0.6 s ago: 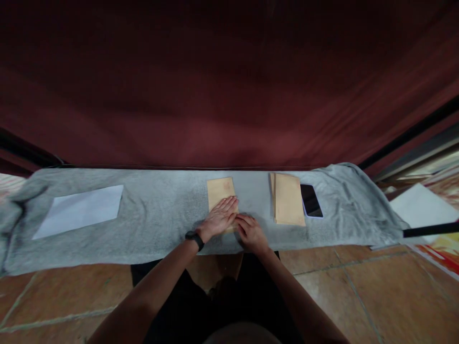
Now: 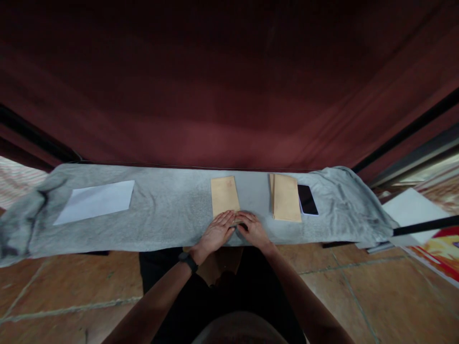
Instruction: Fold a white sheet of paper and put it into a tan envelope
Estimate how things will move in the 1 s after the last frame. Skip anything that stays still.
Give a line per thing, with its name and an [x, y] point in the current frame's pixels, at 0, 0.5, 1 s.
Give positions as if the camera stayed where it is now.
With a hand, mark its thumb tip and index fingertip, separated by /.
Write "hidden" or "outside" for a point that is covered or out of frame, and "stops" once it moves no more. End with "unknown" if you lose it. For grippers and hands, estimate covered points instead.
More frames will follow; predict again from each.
left hand: [234, 229]/[237, 216] [224, 220]/[229, 216] [220, 224]/[227, 213]
right hand: [239, 226]/[234, 219] [240, 219]/[235, 217] [228, 233]/[231, 217]

